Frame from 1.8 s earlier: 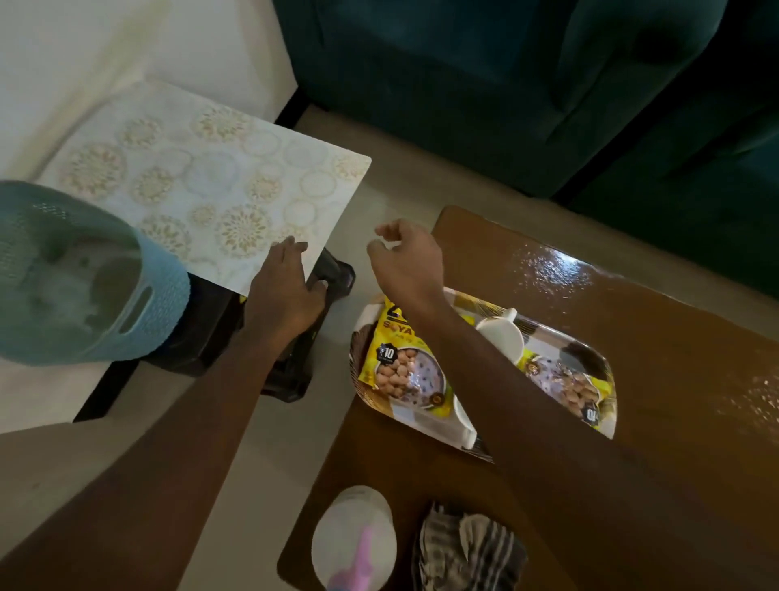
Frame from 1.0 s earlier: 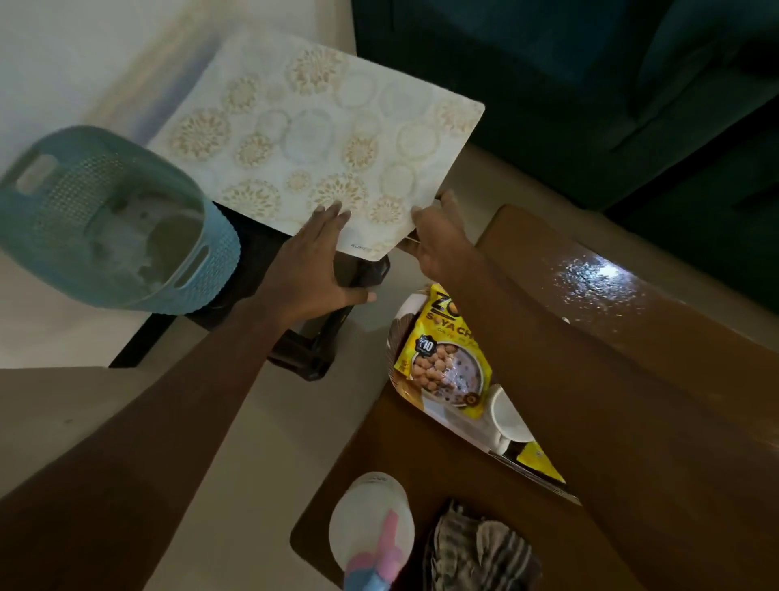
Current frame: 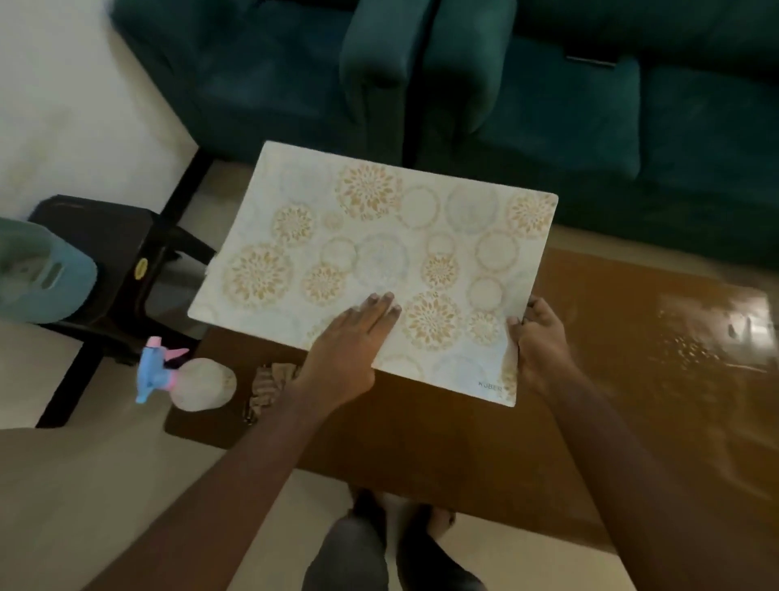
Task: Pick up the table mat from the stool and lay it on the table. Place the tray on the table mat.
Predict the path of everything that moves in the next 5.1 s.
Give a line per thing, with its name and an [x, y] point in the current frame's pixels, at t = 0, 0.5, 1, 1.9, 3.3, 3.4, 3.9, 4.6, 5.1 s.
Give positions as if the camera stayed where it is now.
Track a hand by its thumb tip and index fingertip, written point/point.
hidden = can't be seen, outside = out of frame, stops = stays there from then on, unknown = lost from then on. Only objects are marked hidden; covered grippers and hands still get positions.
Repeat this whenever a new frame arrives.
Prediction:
white patterned table mat: [380, 266] [502, 351] [540, 373] [526, 361] stops
tray with cups and yellow packets: [285, 285] [285, 285] [285, 285] [285, 285] [285, 285] [285, 285] [285, 285] [296, 284] [404, 318]
left hand: [361, 355]/[398, 295] [508, 442]/[499, 386] [538, 415]/[498, 365] [509, 395]/[475, 339] [494, 382]/[460, 341] [473, 376]/[443, 342] [353, 342]/[341, 322] [313, 326]/[313, 310] [368, 316]/[368, 302]
right hand: [509, 321]/[506, 303] [609, 408]/[606, 393] [641, 401]/[638, 388] [569, 382]/[588, 357] [547, 373]/[562, 348] [520, 370]/[529, 345] [390, 312]/[391, 294] [375, 287]/[373, 289] [492, 315]/[484, 321]

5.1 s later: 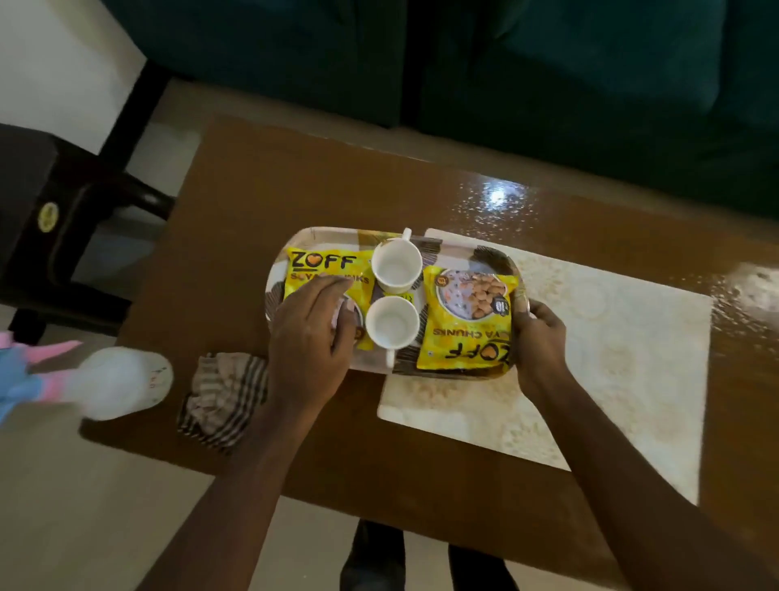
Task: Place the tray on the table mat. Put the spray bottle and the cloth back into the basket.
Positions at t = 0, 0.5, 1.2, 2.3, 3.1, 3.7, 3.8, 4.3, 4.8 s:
tray with cups and yellow packets: [396, 301] [545, 363] [546, 359] [559, 355] stops
left hand: [342, 303]/[343, 281] [477, 353]/[462, 328] [494, 355]/[480, 318] [503, 365]/[477, 320] [523, 492]/[477, 414] outside outside outside outside
right hand: [518, 298]/[506, 304] [670, 379]/[651, 381] [614, 377]/[634, 348] [629, 388]/[652, 355] [596, 461]/[578, 375] outside outside outside outside

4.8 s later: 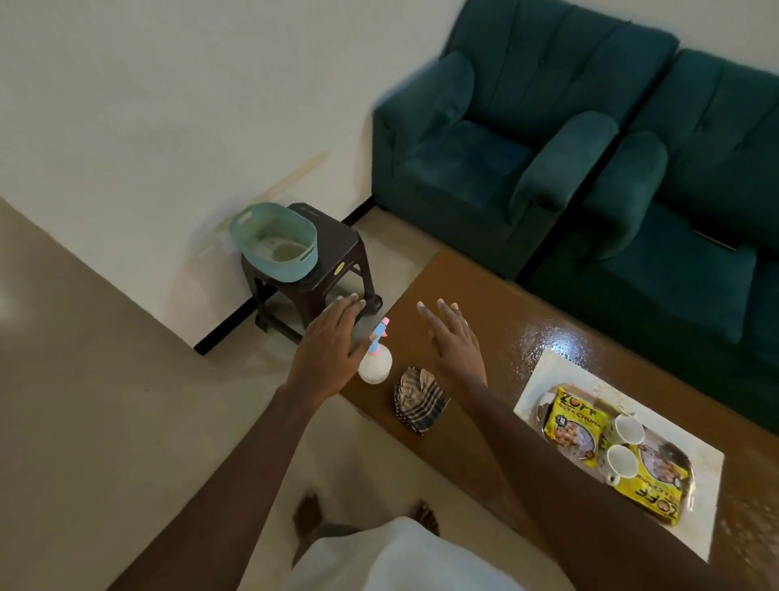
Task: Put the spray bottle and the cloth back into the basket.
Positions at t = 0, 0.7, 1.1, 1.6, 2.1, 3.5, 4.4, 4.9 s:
spray bottle with blue and pink nozzle: [375, 358] [375, 358] [382, 356] [381, 365] [378, 369] [285, 326] [222, 226] [235, 192]
checked cloth: [420, 398] [420, 398] [420, 398] [421, 390] [441, 414] [342, 296] [272, 208] [271, 197]
left hand: [370, 334]/[359, 301] [351, 359]/[357, 308] [382, 369]/[383, 321] [391, 364]/[387, 339] [390, 361]/[381, 342] [284, 310]/[272, 290] [207, 189]/[196, 176] [225, 154]/[222, 137]
right hand: [428, 333]/[424, 302] [411, 361]/[420, 343] [403, 394]/[416, 378] [385, 392]/[406, 371] [398, 409]/[432, 392] [345, 323]/[328, 286] [275, 230]/[260, 195] [272, 204]/[264, 187]

